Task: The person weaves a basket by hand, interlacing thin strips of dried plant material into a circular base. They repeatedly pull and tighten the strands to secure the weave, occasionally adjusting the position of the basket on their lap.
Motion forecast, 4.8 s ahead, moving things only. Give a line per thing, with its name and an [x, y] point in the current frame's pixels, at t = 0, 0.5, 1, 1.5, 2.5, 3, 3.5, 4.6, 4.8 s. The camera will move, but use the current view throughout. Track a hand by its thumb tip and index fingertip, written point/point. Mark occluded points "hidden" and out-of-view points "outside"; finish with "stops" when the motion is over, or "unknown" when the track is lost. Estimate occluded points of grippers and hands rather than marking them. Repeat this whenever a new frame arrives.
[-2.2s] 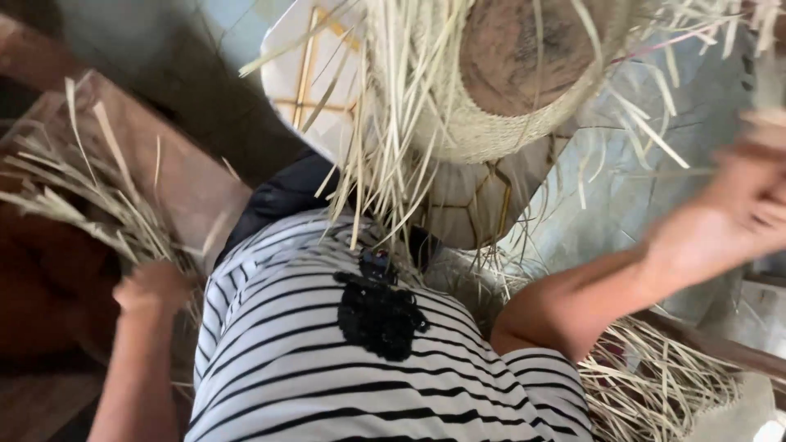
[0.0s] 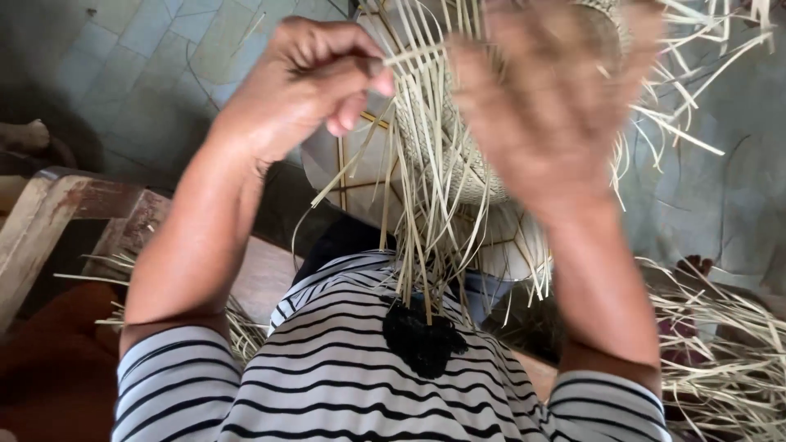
partly woven straw basket on a wooden form: [473, 110] [473, 110] [473, 110] [473, 110] [531, 101] [534, 96] [498, 102] [525, 104] [525, 104]
single long dried straw strip: [430, 50] [493, 20] [453, 62] [469, 66] [413, 76] [407, 79] [457, 54] [561, 45] [571, 54]
left hand: [378, 69]/[389, 90] [367, 73]/[376, 94] [321, 69]/[343, 81] [333, 48]/[369, 60] [397, 88]/[409, 96] [403, 83]/[410, 80] [401, 77]/[409, 93] [484, 102]/[475, 90] [565, 69]/[572, 27]
right hand: [464, 42]/[463, 42] outside [722, 27]/[718, 45] [582, 38]/[563, 63] [434, 65]/[439, 76] [430, 66]/[434, 76] [518, 32]/[515, 62] [666, 35]/[667, 64] [584, 43]/[576, 44]

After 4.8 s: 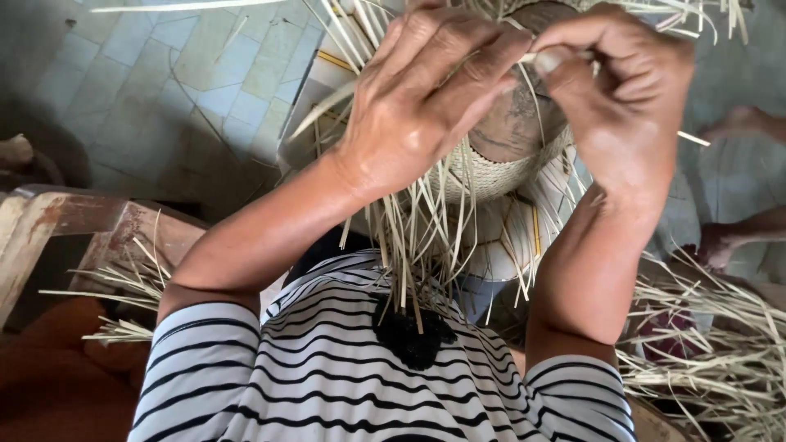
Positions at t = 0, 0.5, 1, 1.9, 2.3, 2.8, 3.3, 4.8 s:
partly woven straw basket on a wooden form: [504, 117] [504, 117] [504, 117] [446, 103] [461, 103] [462, 110] [502, 96] [502, 100]
single long dried straw strip: [528, 58] [442, 31] [452, 29] [374, 75] [391, 72] [433, 54] hidden hidden
left hand: [520, 74]/[521, 32] [391, 31]/[396, 31] [333, 64]/[342, 65] [314, 91]/[313, 82] [360, 87]/[357, 70] [369, 88]/[374, 86] [370, 87]/[372, 91] [372, 87]/[381, 92]
right hand: [543, 45]/[535, 46] [504, 16]/[493, 24] [723, 3]/outside [430, 50]/[437, 65] [432, 62]/[434, 72] [487, 53]/outside [499, 117]/[383, 67] [370, 54]/[353, 55]

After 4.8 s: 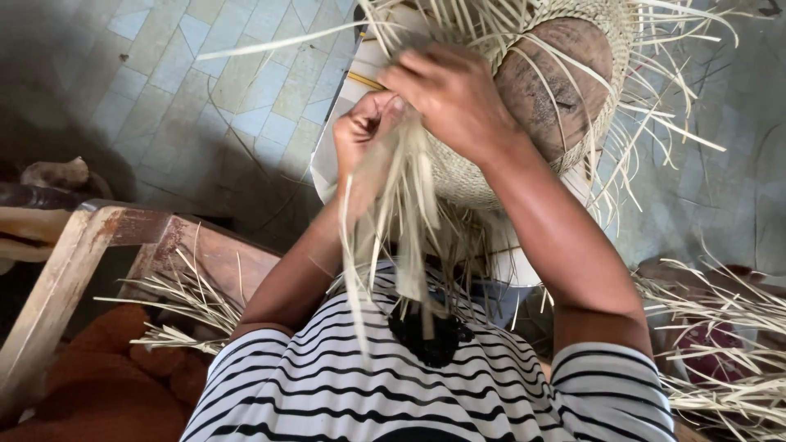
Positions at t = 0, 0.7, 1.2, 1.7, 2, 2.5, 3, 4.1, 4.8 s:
left hand: [400, 100]/[408, 104] [403, 98]/[405, 90] [405, 96]/[408, 94] [411, 97]/[404, 74] [405, 87]/[412, 96] [410, 97]/[403, 82] [418, 80]/[427, 81] [424, 79]/[427, 67] [424, 77]/[427, 74]
right hand: [399, 71]/[383, 72] [412, 95]/[405, 74] [403, 105]/[396, 90] [403, 80]/[407, 68] [424, 128]/[416, 112] [399, 71]/[404, 49] [422, 107]/[418, 100] [395, 21]/[389, 14] [430, 67]/[421, 60]

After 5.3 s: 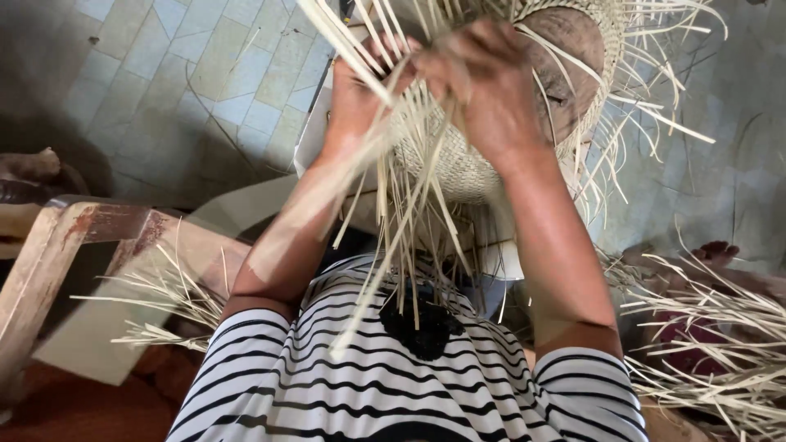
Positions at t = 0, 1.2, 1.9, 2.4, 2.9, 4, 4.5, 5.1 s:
left hand: [418, 65]/[417, 58] [432, 64]/[433, 52] [436, 58]/[438, 40] [444, 54]/[444, 50] [443, 57]/[446, 45] [454, 57]/[459, 36] [463, 51]/[465, 47] [461, 55]/[452, 45]
right hand: [418, 67]/[426, 60] [440, 100]/[437, 88] [426, 42]/[433, 34] [466, 77]/[442, 57] [439, 9]/[465, 5] [447, 20]/[472, 20] [461, 76]/[463, 60] [466, 14]/[482, 8]

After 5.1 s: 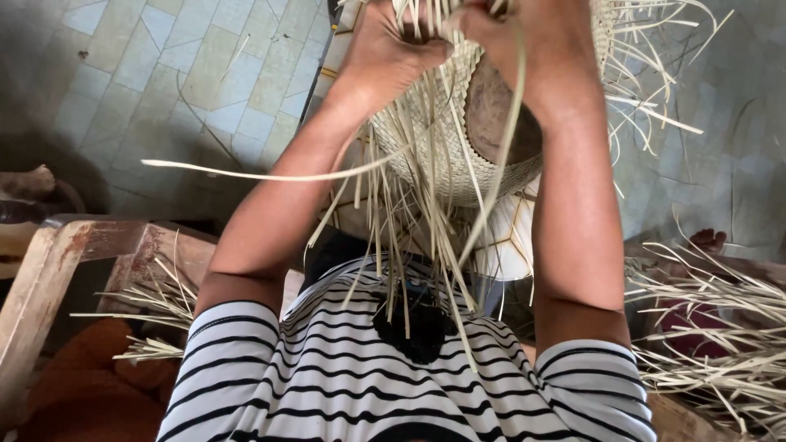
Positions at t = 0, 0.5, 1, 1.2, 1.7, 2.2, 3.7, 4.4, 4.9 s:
left hand: [448, 56]/[438, 48] [468, 41]/[460, 32] [460, 45]/[450, 26] [461, 46]/[459, 20] [463, 39]/[454, 23] [474, 42]/[473, 18] [469, 43]/[474, 25] unknown
right hand: [451, 16]/[466, 10] [462, 88]/[454, 80] [473, 13]/[491, 11] [460, 9]/[482, 15] [480, 55]/[478, 59] outside [553, 25]/[544, 45] [428, 107]/[462, 50] [383, 170]/[387, 163]

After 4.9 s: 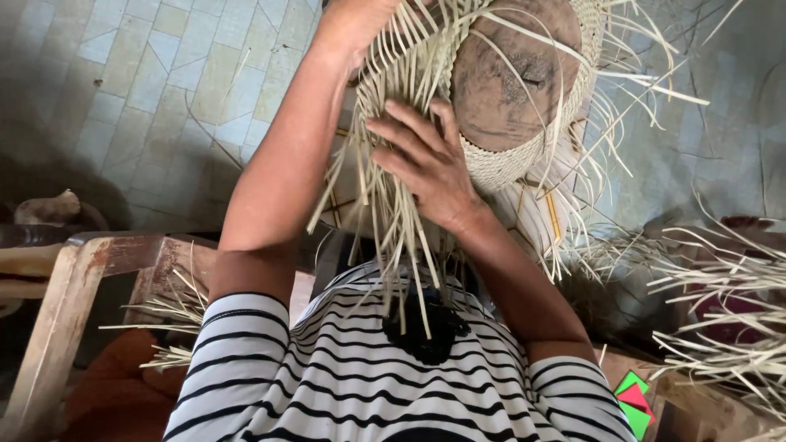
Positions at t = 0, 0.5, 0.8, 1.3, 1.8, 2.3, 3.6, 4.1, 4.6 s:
partly woven straw basket on a wooden form: [485, 83] [489, 91] [486, 96] [489, 84] [498, 64] [498, 75] [496, 77] [498, 79] [503, 89]
left hand: outside [385, 72]/[370, 77] [434, 124]/[395, 94] [434, 135]/[411, 114] [416, 140]/[387, 95] [466, 24]/outside [467, 19]/[458, 0] unknown
right hand: [372, 163]/[375, 156] [413, 215]/[401, 211] [529, 222]/[523, 225] [532, 84]/[525, 89] [567, 90]/[572, 61] [501, 22]/[507, 20] [483, 94]/[471, 99] [516, 132]/[495, 130] [581, 203]/[566, 198]

